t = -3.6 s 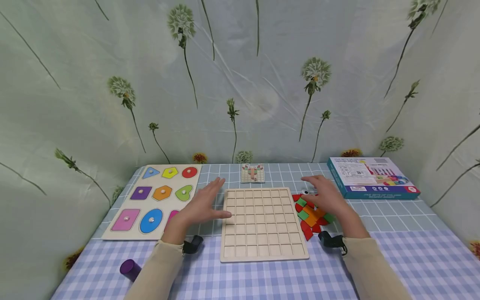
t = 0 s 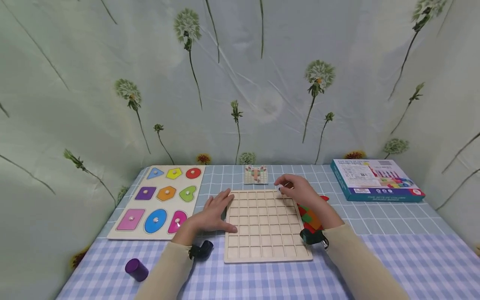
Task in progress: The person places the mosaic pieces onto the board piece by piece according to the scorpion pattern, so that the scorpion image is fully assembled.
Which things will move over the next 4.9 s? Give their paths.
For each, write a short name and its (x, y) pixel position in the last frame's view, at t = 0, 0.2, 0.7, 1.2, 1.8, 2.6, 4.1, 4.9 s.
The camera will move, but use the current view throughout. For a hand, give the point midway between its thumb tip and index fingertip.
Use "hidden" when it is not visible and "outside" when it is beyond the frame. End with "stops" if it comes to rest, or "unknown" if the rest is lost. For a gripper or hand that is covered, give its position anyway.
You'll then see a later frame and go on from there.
white eye tile: (280, 187) (271, 189) (255, 191) stops
right hand: (276, 189) (268, 189) (252, 191) (248, 192) (248, 194) (250, 194) (306, 191) (312, 200)

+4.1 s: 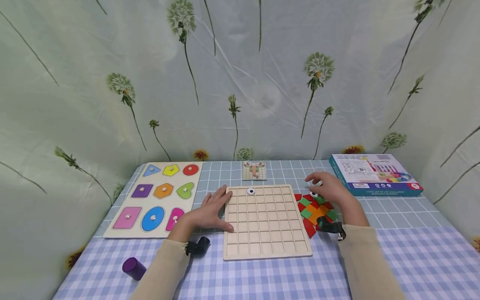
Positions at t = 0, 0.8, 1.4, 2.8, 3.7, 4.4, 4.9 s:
white eye tile: (313, 194) (313, 193) (309, 184) (274, 185) (269, 188) stops
right hand: (305, 187) (311, 196) (303, 188) (272, 185) (268, 186) stops

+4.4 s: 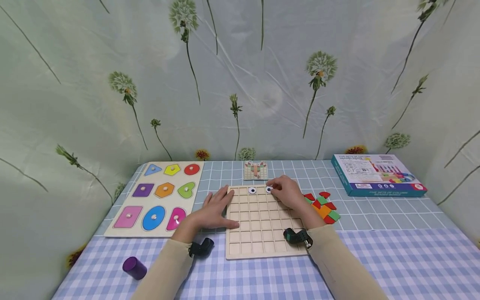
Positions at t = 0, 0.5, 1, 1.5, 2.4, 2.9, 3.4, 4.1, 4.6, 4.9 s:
red quarter-circle tile: (300, 197) (300, 197) (300, 197) (300, 197) (300, 196) (301, 195) (301, 192) (294, 186) (288, 187) (284, 189)
right hand: (268, 189) (268, 189) (283, 182) (297, 183) (298, 198) (299, 196) (297, 193) (292, 184) (285, 187) (282, 189)

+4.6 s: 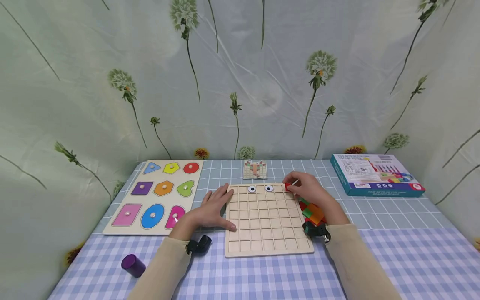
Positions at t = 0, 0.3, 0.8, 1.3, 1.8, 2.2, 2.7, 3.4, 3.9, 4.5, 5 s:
right hand: (284, 186) (281, 188) (277, 187) (277, 187) (276, 187) (277, 188) (276, 188) (277, 188) (280, 188) (303, 181) (313, 188)

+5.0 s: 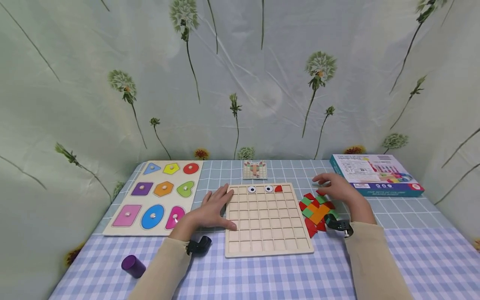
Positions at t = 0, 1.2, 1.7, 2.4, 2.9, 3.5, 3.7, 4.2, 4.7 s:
red quarter-circle tile: hidden (321, 188) (309, 186) (295, 192) (289, 193) stops
right hand: (313, 188) (316, 189) (307, 188) (293, 191) (288, 193) (286, 194) (286, 194) (290, 189) (299, 190)

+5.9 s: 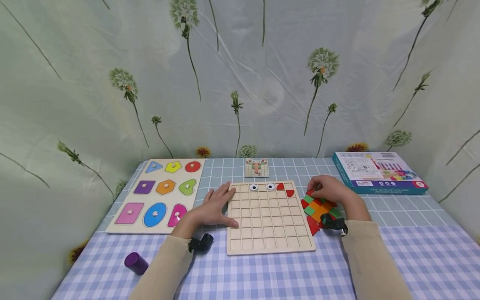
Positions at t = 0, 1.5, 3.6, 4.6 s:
green square tile: (311, 193) (307, 190) (282, 193) (282, 194)
right hand: (308, 195) (304, 192) (281, 191) (282, 190)

